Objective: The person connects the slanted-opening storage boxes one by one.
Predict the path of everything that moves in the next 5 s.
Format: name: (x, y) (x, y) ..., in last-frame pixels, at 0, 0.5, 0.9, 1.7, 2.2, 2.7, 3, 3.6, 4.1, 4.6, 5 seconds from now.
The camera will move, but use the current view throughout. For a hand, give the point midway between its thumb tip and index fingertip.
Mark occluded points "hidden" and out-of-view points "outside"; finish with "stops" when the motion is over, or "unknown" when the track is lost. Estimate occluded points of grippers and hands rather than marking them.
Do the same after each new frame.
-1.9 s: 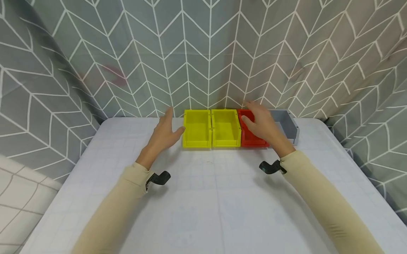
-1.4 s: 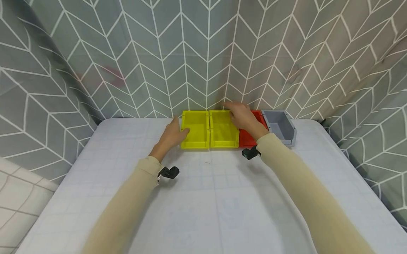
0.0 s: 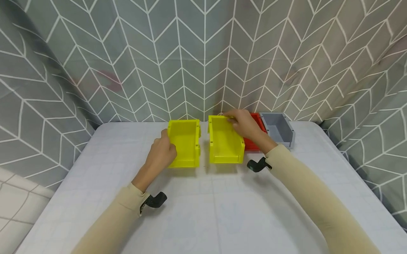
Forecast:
yellow storage box: (184, 144) (180, 163) (184, 185) (186, 193) stops
yellow storage box: (226, 140) (230, 155) (233, 171) (229, 183) stops
left hand: (166, 138) (162, 156) (164, 176) (172, 174) stops
right hand: (225, 118) (229, 130) (230, 144) (224, 153) (223, 155) (223, 155) (224, 155) (225, 157) (225, 157) (224, 157) (202, 166)

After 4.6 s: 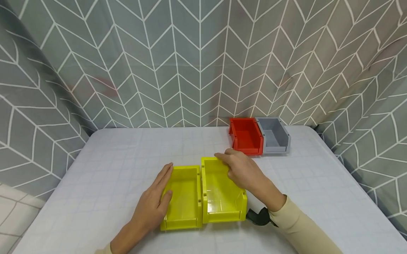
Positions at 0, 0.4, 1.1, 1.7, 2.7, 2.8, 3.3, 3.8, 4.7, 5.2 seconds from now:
right hand: (220, 162) (198, 171) (196, 182) (195, 183) unknown

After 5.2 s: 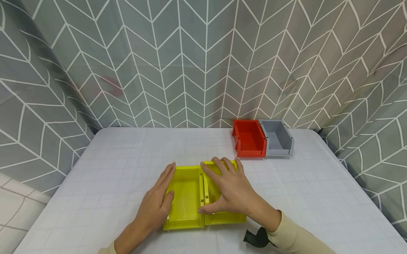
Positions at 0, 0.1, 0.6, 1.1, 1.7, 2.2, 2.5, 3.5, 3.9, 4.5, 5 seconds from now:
yellow storage box: (185, 198) (185, 198) (185, 198) (185, 198) (185, 198) (184, 198) (185, 198) (184, 199) (184, 199) (180, 199) (176, 199)
yellow storage box: (225, 193) (224, 194) (223, 193) (223, 194) (223, 195) (223, 197) (223, 197) (222, 197) (223, 197) (219, 197) (209, 197)
left hand: (171, 180) (171, 180) (171, 180) (172, 180) (172, 180) (171, 180) (170, 180) (170, 181) (170, 181) (167, 181) (162, 181)

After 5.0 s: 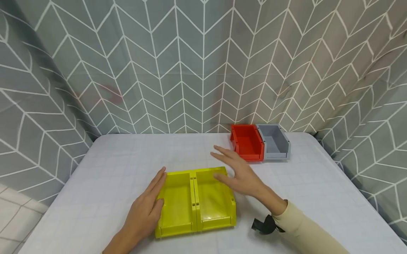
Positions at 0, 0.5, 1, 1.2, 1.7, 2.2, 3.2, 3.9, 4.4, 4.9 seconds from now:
yellow storage box: (176, 204) (172, 203) (172, 203) (172, 203) (170, 203) stops
red storage box: (247, 143) (247, 143) (248, 146) (249, 150) (247, 151) (247, 157) (246, 175) (246, 181) (246, 185) (245, 185)
left hand: (161, 186) (158, 185) (156, 185) (156, 185) (155, 185) stops
right hand: (210, 166) (239, 130) (246, 129) (246, 133) (246, 132) (243, 136) (239, 149) (237, 155) (237, 158) (236, 159)

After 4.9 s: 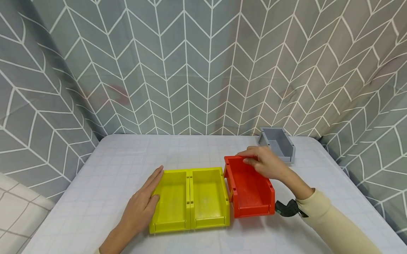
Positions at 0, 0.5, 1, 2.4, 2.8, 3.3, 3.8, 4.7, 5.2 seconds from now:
yellow storage box: (171, 201) (171, 201) (171, 201) (171, 201) (171, 201) (171, 201) (171, 201) (164, 198) (159, 196)
yellow storage box: (209, 198) (209, 198) (209, 198) (209, 198) (209, 198) (209, 198) (209, 198) (203, 195) (198, 193)
red storage box: (249, 187) (248, 188) (249, 188) (248, 189) (248, 188) (245, 194) (245, 194) (238, 192) (233, 189)
left hand: (157, 182) (157, 183) (157, 182) (157, 183) (157, 183) (157, 183) (157, 183) (152, 181) (148, 181)
right hand: (240, 161) (239, 162) (239, 160) (225, 184) (225, 184) (223, 190) (223, 191) (216, 188) (212, 184)

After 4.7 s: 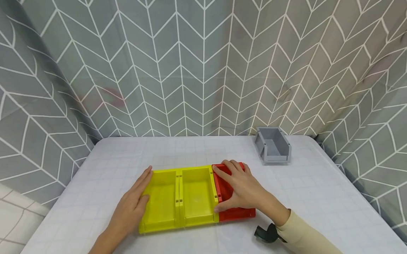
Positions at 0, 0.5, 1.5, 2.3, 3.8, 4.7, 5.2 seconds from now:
yellow storage box: (160, 200) (155, 199) (154, 198) (155, 199) hidden hidden (150, 197)
yellow storage box: (198, 196) (193, 194) (189, 193) stops
red storage box: (234, 192) (229, 189) (224, 188) stops
gray storage box: (273, 145) (273, 145) (273, 145) (269, 152) (260, 173) (259, 177) (260, 177)
right hand: (212, 189) (209, 185) (275, 133) (280, 136) (263, 150) (262, 156) (262, 155)

